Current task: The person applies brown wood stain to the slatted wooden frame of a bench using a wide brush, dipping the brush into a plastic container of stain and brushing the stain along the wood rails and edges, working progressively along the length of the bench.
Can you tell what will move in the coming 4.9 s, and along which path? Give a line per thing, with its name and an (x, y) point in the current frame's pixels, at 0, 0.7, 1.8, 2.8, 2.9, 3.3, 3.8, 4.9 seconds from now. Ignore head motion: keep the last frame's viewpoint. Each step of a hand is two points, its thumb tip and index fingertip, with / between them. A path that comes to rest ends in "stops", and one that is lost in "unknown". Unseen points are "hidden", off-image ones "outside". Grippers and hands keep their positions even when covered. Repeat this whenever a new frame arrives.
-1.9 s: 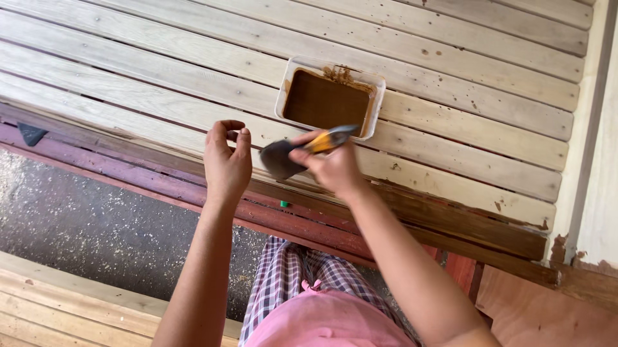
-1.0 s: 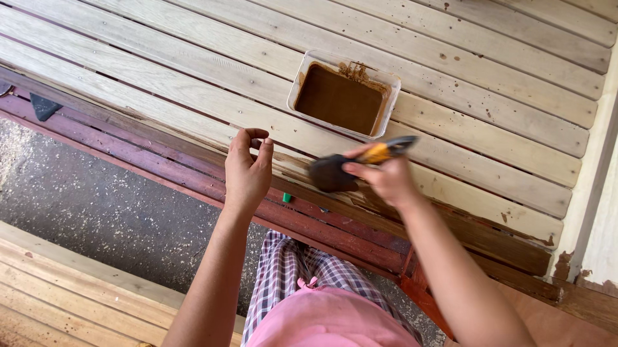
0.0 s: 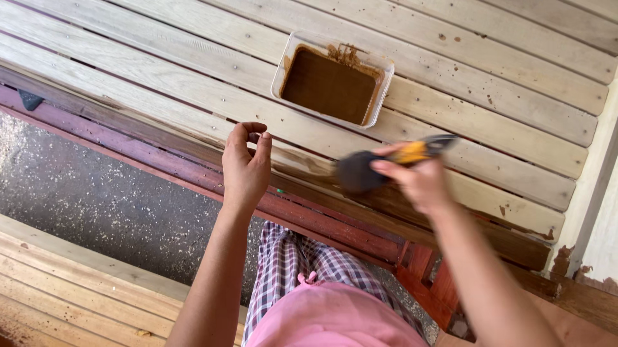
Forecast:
wide brush with yellow and black handle: (391, 160) (423, 177) (403, 172) (359, 152) (287, 131) (227, 114) (366, 103) (297, 142)
left hand: (264, 135)/(262, 133) (275, 139)/(272, 137) (270, 142)/(267, 141) (214, 123)/(215, 122) (197, 119)/(199, 117) (154, 85)/(159, 84) (223, 87)/(226, 85) (163, 95)/(168, 97)
right hand: (375, 165)/(379, 154) (404, 180)/(408, 168) (384, 180)/(387, 170) (344, 159)/(348, 150) (277, 138)/(277, 128) (221, 124)/(216, 110) (348, 107)/(355, 96) (285, 154)/(282, 141)

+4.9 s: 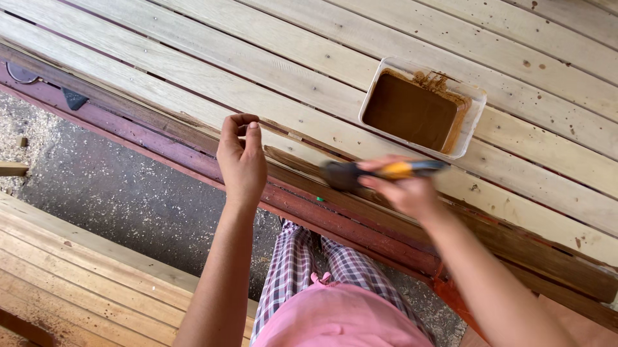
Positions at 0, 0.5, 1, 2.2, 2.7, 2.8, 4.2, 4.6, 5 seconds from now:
wide brush with yellow and black handle: (379, 172) (289, 125) (351, 134) (465, 181) (475, 199) (512, 217) (439, 208) (443, 199) (420, 181)
left hand: (253, 123)/(255, 124) (252, 126)/(254, 126) (261, 130)/(263, 129) (287, 132)/(288, 131) (324, 126)/(324, 125) (326, 127)/(326, 126) (378, 140)/(377, 139) (364, 131)/(363, 131) (365, 130)/(364, 128)
right hand: (365, 183)/(363, 170) (275, 135)/(279, 126) (336, 137)/(341, 130) (444, 183)/(451, 173) (453, 203)/(459, 192) (492, 218)/(499, 207) (426, 214)/(430, 201) (429, 197)/(432, 189) (404, 183)/(413, 173)

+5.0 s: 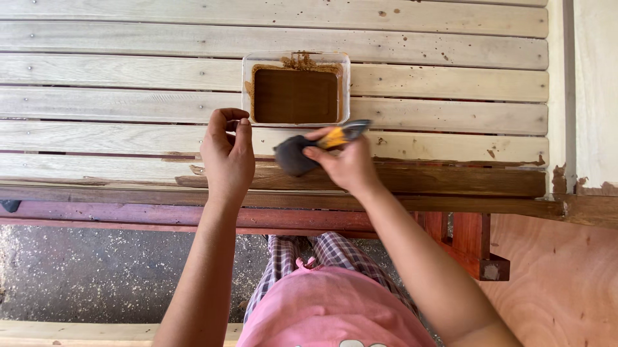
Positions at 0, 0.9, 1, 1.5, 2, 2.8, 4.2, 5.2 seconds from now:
wide brush with yellow and black handle: (321, 145) (425, 156) (473, 158) (387, 145) (245, 146) (130, 69) (115, 143) (89, 22)
clear plastic container of brown stain: (295, 91) (295, 91) (295, 91) (288, 85) (207, 73) (122, 74) (118, 68) (118, 68)
left hand: (242, 118)/(243, 117) (250, 113)/(239, 101) (248, 114)/(235, 101) (237, 111)/(234, 108) (162, 102)/(162, 102) (79, 94)/(82, 93) (64, 155)/(69, 153) (84, 145)/(89, 145)
right hand: (307, 152)/(312, 140) (413, 170)/(410, 158) (454, 170)/(454, 158) (373, 157)/(375, 145) (237, 156)/(232, 143) (121, 79)/(122, 64) (106, 153)/(92, 137) (91, 52)/(71, 37)

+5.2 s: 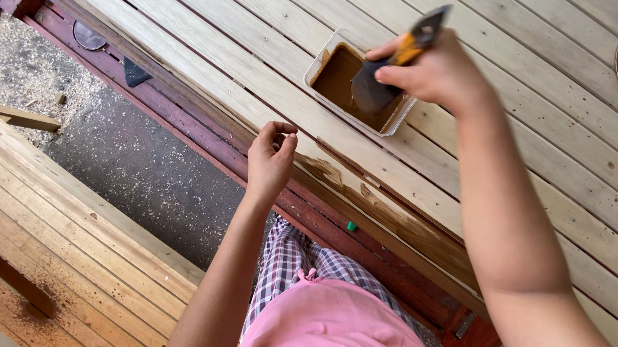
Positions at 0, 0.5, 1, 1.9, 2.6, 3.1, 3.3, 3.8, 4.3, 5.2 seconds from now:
wide brush with yellow and black handle: (398, 60) (359, 153) (343, 152) (389, 200) (418, 227) (363, 183) (458, 221) (447, 222) (450, 233) (479, 264)
clear plastic container of brown stain: (361, 85) (361, 85) (361, 85) (361, 85) (361, 85) (361, 85) (361, 85) (361, 85) (360, 96) (404, 140)
left hand: (292, 134)/(292, 132) (280, 134)/(282, 132) (291, 135)/(291, 134) (299, 138)/(300, 137) (294, 152)/(294, 147) (299, 153)/(298, 147) (310, 156)/(307, 148) (345, 111)/(307, 98) (347, 124)/(309, 102) (392, 169)/(353, 141)
right hand: (376, 80)/(369, 59) (346, 163)/(338, 145) (333, 149)/(337, 137) (373, 199)/(374, 178) (402, 232)/(398, 210) (352, 192)/(349, 172) (433, 221)/(432, 201) (428, 225)/(430, 205) (434, 237)/(434, 218) (453, 263)/(459, 247)

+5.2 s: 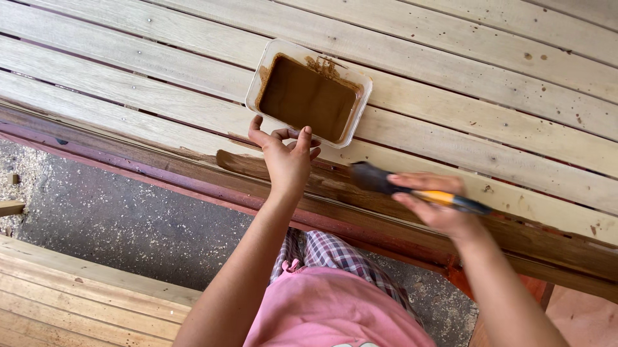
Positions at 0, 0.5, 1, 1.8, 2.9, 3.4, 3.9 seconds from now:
wide brush with yellow and black handle: (415, 190) (394, 190) (412, 194) (354, 93) (408, 202) (354, 186) (373, 186)
left hand: (307, 128)/(262, 113) (256, 143)/(230, 120) (238, 153)/(214, 130) (235, 140)/(235, 127) (266, 150)/(267, 140) (264, 156)/(267, 145) (237, 151)/(238, 140)
right hand: (393, 198)/(392, 181) (373, 197)/(371, 179) (388, 202)/(384, 184) (333, 97)/(330, 78) (393, 214)/(384, 195) (340, 198)/(333, 180) (361, 203)/(350, 184)

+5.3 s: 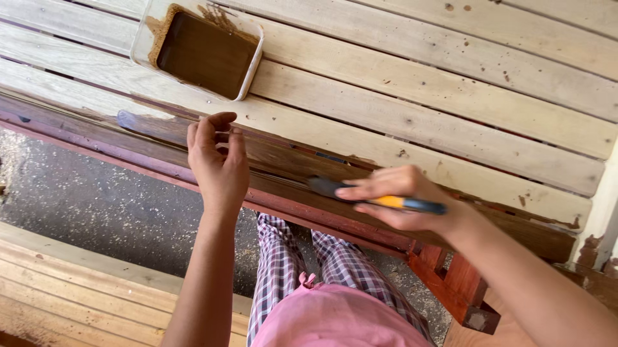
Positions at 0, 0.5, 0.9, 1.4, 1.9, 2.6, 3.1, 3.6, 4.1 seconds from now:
wide brush with yellow and black handle: (372, 197) (262, 151) (406, 181) (237, 145) (460, 194) (212, 120) (136, 104) (172, 47) (224, 40)
left hand: (235, 131)/(235, 120) (199, 137)/(199, 127) (200, 132)/(199, 122) (157, 139)/(156, 127) (223, 131)/(221, 123) (126, 120)/(118, 111) (91, 91)/(90, 82) (42, 72)/(38, 61) (67, 80)/(66, 70)
right hand: (359, 210)/(345, 198) (258, 164)/(242, 144) (387, 197)/(374, 178) (235, 163)/(214, 143) (446, 210)/(435, 193) (205, 134)/(187, 119) (125, 112)/(112, 94) (153, 52)/(153, 24) (208, 41)/(206, 19)

